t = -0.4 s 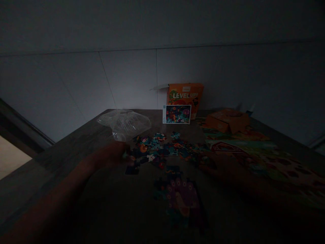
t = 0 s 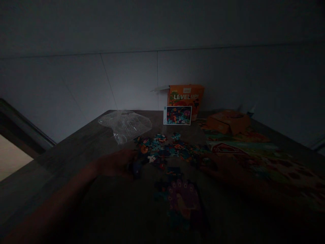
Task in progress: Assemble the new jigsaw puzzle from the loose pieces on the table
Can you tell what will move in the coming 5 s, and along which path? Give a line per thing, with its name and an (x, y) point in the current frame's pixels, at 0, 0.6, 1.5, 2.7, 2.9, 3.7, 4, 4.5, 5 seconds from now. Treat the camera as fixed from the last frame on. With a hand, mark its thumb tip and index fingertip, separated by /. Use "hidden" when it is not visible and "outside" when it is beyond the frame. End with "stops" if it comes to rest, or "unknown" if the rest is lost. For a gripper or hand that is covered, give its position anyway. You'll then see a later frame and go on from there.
dark blue puzzle piece: (137, 168) (143, 162) hidden hidden hidden hidden hidden hidden hidden
right hand: (202, 165)/(200, 159) (202, 166)/(200, 158) (203, 167)/(200, 159) (209, 154)/(204, 143) (208, 157)/(200, 147) (210, 162)/(202, 156) (200, 156)/(197, 147) (203, 153)/(200, 151) (195, 161)/(190, 154)

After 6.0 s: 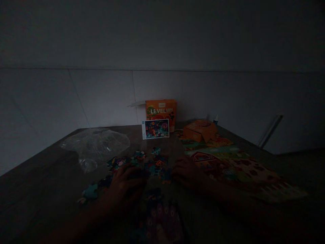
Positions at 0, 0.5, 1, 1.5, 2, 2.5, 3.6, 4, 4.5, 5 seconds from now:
orange puzzle piece: hidden hidden (167, 178) (168, 180) (171, 186) (175, 183) (170, 179) (171, 180) stops
left hand: (138, 188)/(147, 182) (139, 188)/(147, 182) (138, 188)/(147, 183) (138, 188)/(145, 181) (148, 220)/(157, 216) (147, 222)/(159, 220) (145, 227)/(159, 223) (146, 229)/(157, 223) stops
right hand: (173, 178)/(171, 177) (172, 184)/(170, 177) (178, 169)/(177, 166) (171, 190)/(172, 184) (176, 189)/(166, 177) (175, 182)/(180, 186) (181, 184)/(168, 184) (177, 179)/(168, 170) (176, 177)/(171, 168) (175, 179)/(172, 174)

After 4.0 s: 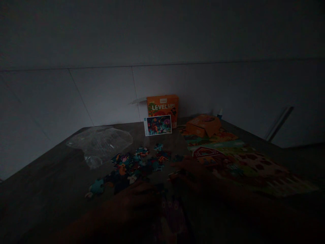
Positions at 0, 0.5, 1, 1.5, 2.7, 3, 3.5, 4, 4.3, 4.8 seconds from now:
orange puzzle piece: (174, 175) (174, 177) (174, 177) (173, 176) (172, 175) (174, 173) (179, 160) stops
left hand: (150, 221)/(161, 215) (150, 221)/(162, 215) (150, 223)/(161, 215) (150, 227)/(162, 215) (147, 229)/(163, 215) (148, 228)/(164, 216) (147, 227)/(163, 215) (146, 195)/(155, 179) (146, 189)/(150, 173) (144, 187)/(147, 174)
right hand: (180, 174)/(171, 165) (179, 172)/(174, 163) (178, 174)/(175, 169) (178, 175)/(173, 169) (177, 176)/(171, 166) (179, 171)/(173, 166) (182, 157)/(181, 158) (181, 162)/(183, 162) (181, 162)/(182, 161) (181, 165)/(180, 162)

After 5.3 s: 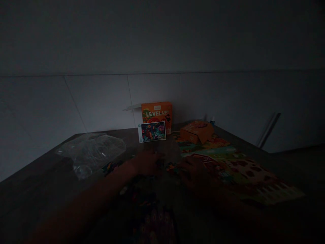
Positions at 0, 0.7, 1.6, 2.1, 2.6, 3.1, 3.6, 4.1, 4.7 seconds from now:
dark red puzzle piece: hidden (154, 166) (164, 179) (160, 175) (172, 179) (172, 177) (171, 182) (164, 186) (164, 185)
left hand: (159, 173)/(164, 157) (155, 177)/(160, 163) (163, 184)/(164, 181) (161, 176)/(159, 177) (167, 192)/(170, 194) (169, 192)/(169, 195) (169, 192)/(169, 194) (163, 185)/(169, 185) (174, 212)/(168, 187)
right hand: (183, 170)/(177, 167) (173, 175)/(170, 173) (172, 183)/(174, 186) (175, 178)/(170, 182) (180, 173)/(172, 178) (179, 170)/(177, 176) (180, 173)/(173, 171) (170, 188)/(166, 178) (168, 198)/(161, 178)

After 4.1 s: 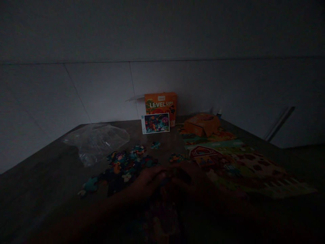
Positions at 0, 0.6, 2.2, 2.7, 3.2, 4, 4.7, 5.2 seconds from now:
orange and navy puzzle piece: (117, 168) (117, 168) (117, 165) (122, 145) hidden hidden hidden hidden
dark multicolored puzzle piece: hidden hidden hidden hidden hidden (121, 147) (113, 155) (125, 155)
left hand: (167, 175)/(173, 176) (177, 201)/(171, 178) (113, 176)/(112, 173) (117, 151)/(121, 151) (119, 169)/(125, 156) (125, 157)/(126, 148) (115, 165)/(117, 156) (128, 167)/(130, 156)
right hand: (174, 179)/(169, 169) (171, 188)/(165, 169) unknown

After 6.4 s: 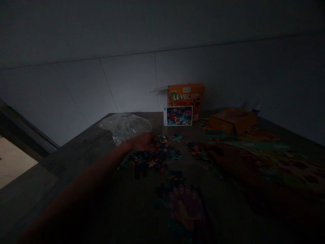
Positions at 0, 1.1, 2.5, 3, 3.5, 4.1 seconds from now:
left hand: (157, 151)/(157, 145) (145, 148)/(144, 146) (164, 150)/(169, 140) (168, 153)/(171, 143) (168, 153)/(169, 139) (159, 150)/(156, 145)

